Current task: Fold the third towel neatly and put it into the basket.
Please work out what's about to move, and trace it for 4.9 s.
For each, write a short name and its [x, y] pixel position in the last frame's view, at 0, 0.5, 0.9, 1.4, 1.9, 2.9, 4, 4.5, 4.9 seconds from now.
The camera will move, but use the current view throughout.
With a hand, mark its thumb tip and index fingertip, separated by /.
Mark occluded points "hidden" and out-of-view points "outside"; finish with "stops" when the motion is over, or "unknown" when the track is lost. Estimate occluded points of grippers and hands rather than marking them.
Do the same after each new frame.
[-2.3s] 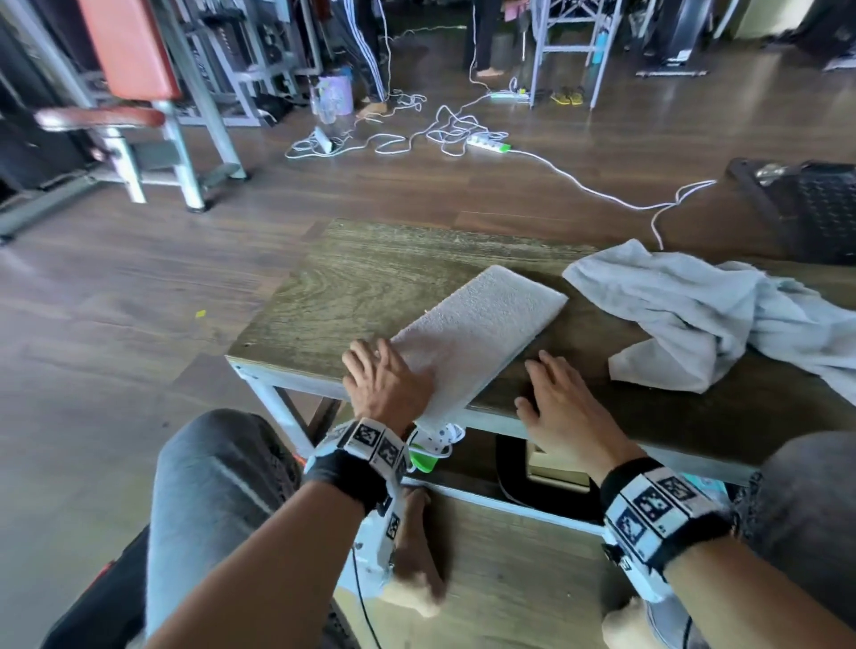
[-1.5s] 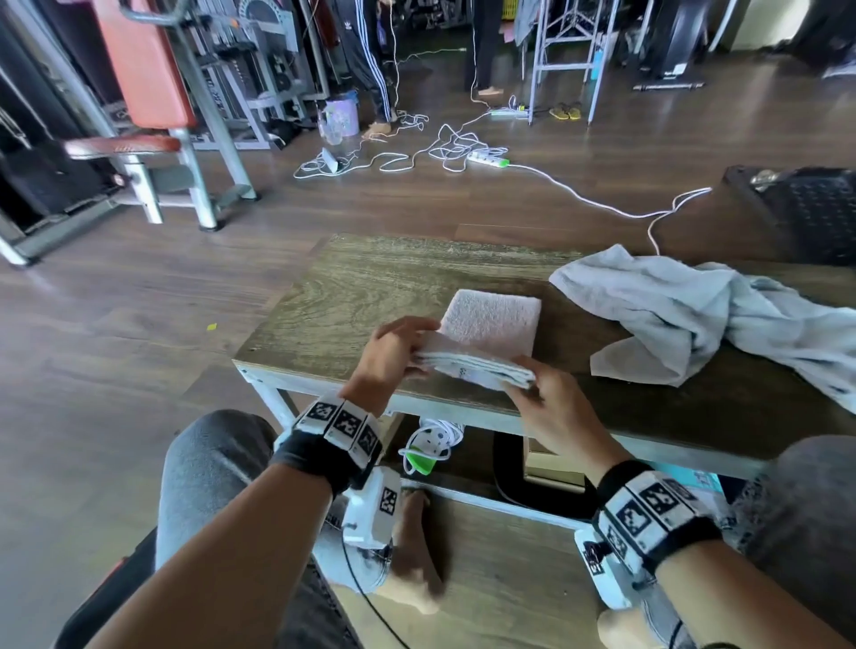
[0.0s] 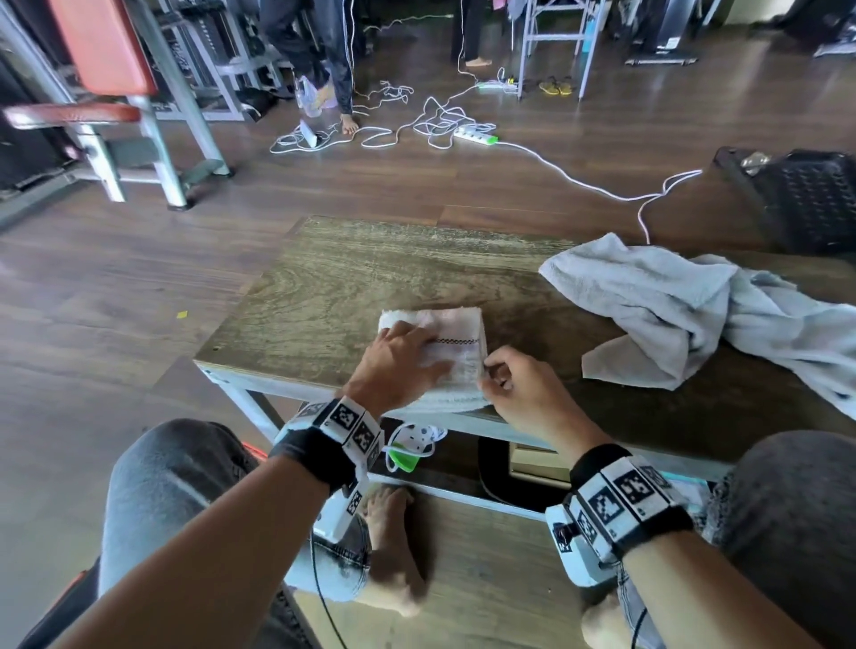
folded grey towel with checkered stripe: [444, 351] [434, 340] [431, 342] [429, 345] [427, 347] [422, 326] [433, 356] [429, 361] [433, 369]
left hand: [453, 361]/[449, 333] [466, 393]/[469, 349] [456, 376]/[469, 370] [471, 379]/[482, 364] [478, 377]/[482, 354] [439, 360]/[436, 331] [409, 338]/[404, 308] [391, 346]/[381, 322] [387, 364]/[378, 342]
right hand: [479, 376]/[483, 366] [489, 400]/[486, 368] [483, 402]/[485, 374] [481, 402]/[483, 374] [483, 406]/[470, 370] [431, 333]/[446, 311] [449, 343]/[468, 312] [467, 348]/[485, 319] [470, 359]/[493, 329]

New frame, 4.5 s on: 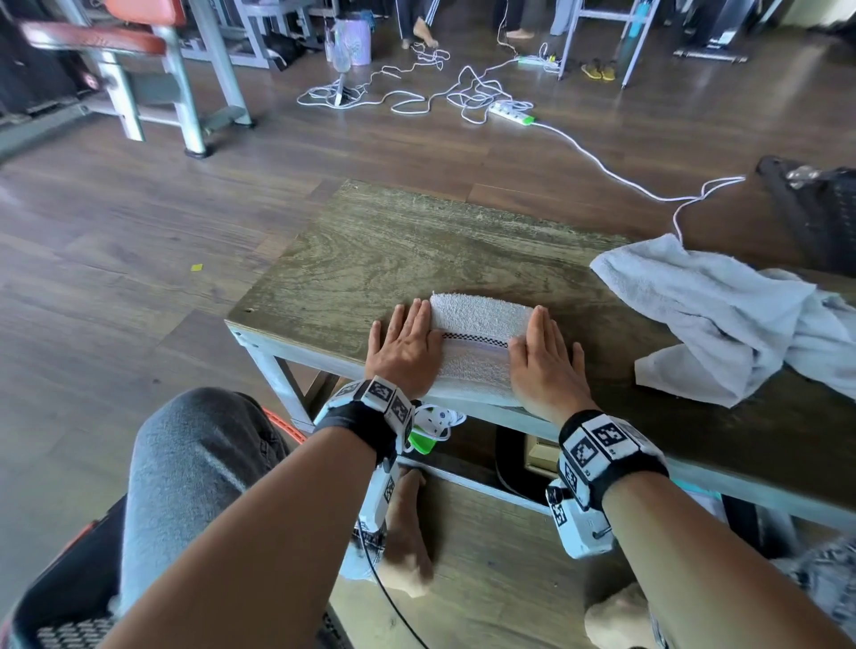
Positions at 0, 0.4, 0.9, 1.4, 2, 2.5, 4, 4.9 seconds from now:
folded grey towel with checkered stripe: [473, 348] [478, 358] [500, 398] [525, 365] [84, 297] outside [162, 583] [106, 611]
left hand: [437, 328]/[425, 301] [433, 347]/[422, 321] [494, 374]/[461, 389] [505, 307]/[496, 296] [15, 160]/[15, 183] outside [153, 609]/[155, 618] [77, 518]/[92, 530]
right hand: [516, 339]/[536, 310] [519, 351]/[542, 321] [530, 379]/[545, 382] [568, 291]/[575, 308] [271, 160]/[301, 147] [40, 360]/[84, 310] [199, 553]/[193, 549] [84, 471]/[80, 488]

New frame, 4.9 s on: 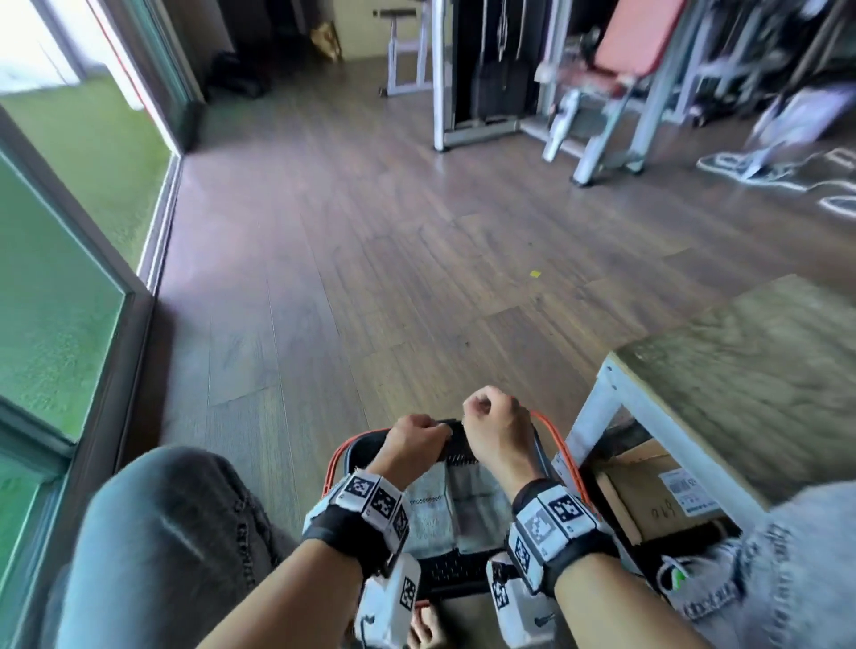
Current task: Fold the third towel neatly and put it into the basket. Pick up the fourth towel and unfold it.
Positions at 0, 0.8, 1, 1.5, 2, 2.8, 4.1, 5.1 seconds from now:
left hand: [447, 431]/[448, 446] [827, 418]/[832, 433] outside outside outside outside outside outside
right hand: [473, 405]/[465, 414] outside outside outside outside unknown

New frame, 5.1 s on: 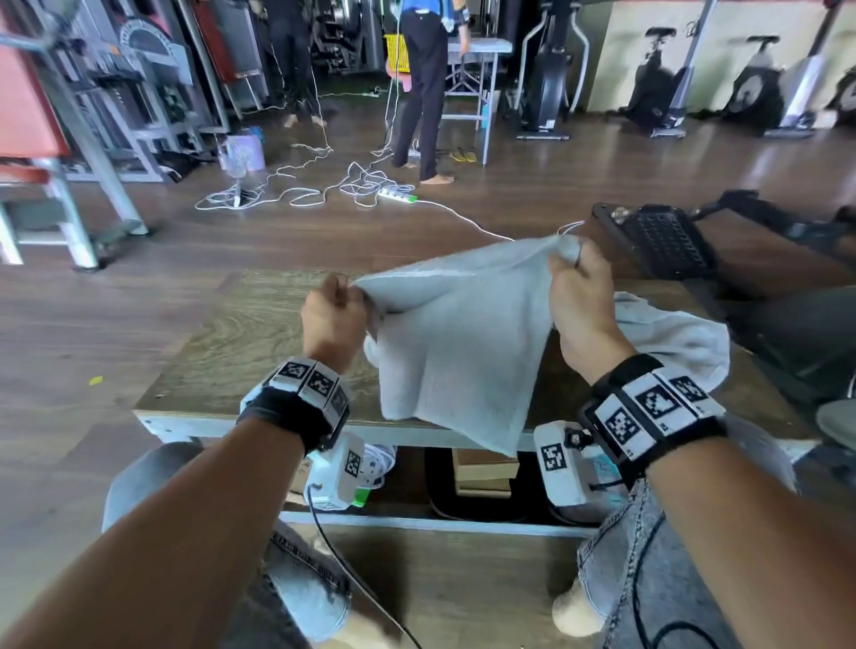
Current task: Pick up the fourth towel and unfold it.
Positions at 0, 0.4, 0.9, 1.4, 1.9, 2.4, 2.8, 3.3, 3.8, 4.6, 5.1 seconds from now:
loose grey towel with checkered stripe: [465, 335] [444, 389] [455, 341] [420, 370] [426, 384] [439, 391] [468, 376] [476, 365] [480, 396] [463, 369] [438, 203]
left hand: [350, 292]/[356, 298] [442, 296]/[444, 293] [352, 316]/[343, 303] [333, 282]/[335, 306] [453, 337]/[451, 349] [453, 335]/[444, 350] [440, 331]/[435, 346] [403, 346]/[388, 365] [372, 373]/[372, 384] [447, 340]/[447, 336] [368, 173]/[363, 176]
right hand: [552, 254]/[543, 243] [450, 314]/[469, 329] [549, 239]/[539, 231] [491, 284]/[489, 257] [455, 340]/[465, 343] [459, 331]/[461, 331] [483, 332]/[482, 331] [567, 307]/[562, 316] [568, 398]/[563, 403] [493, 339]/[498, 347] [512, 172]/[507, 171]

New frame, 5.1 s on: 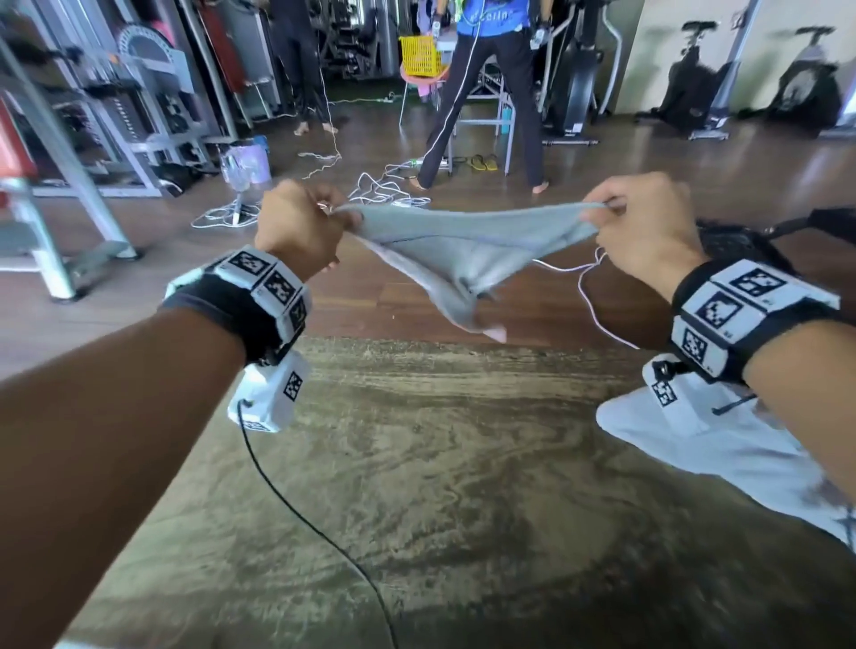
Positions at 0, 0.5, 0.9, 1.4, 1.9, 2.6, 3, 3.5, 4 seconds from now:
loose grey towel with checkered stripe: [468, 254] [458, 290] [457, 403] [471, 539] outside [491, 557] [487, 539] [486, 559] [491, 584]
left hand: [360, 215]/[351, 220] [365, 236]/[349, 244] [330, 433]/[317, 440] [270, 549]/[266, 571] outside [344, 397]/[354, 411] [379, 399]/[377, 403] [432, 444]/[432, 423] [488, 482]/[486, 469]
right hand: [588, 210]/[580, 209] [583, 250]/[575, 251] [588, 444]/[599, 466] [700, 600]/[692, 613] outside [613, 401]/[631, 425] [559, 408]/[563, 412] [551, 463]/[547, 459] [514, 482]/[489, 470]

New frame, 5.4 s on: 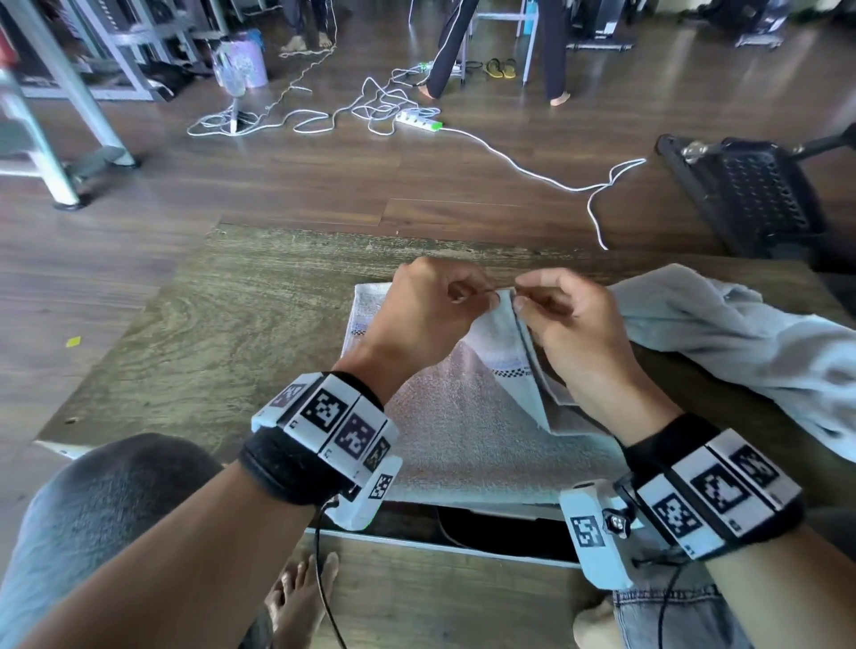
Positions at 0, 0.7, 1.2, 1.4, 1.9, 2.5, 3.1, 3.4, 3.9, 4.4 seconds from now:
left hand: [490, 297]/[492, 294] [496, 299]/[493, 295] [495, 301]/[489, 299] [497, 300]/[491, 298] [496, 297]/[491, 297] [492, 295]/[487, 297] [497, 299]/[487, 303] [498, 307]/[487, 312] [446, 322]/[443, 319] [359, 320]/[361, 315]
right hand: [517, 300]/[517, 282] [511, 311]/[514, 292] [510, 305]/[512, 288] [523, 300]/[506, 295] [514, 297]/[504, 299] [509, 301]/[501, 294] [500, 298]/[496, 295] [504, 299]/[498, 299] [570, 270]/[561, 275] [599, 259]/[587, 277]

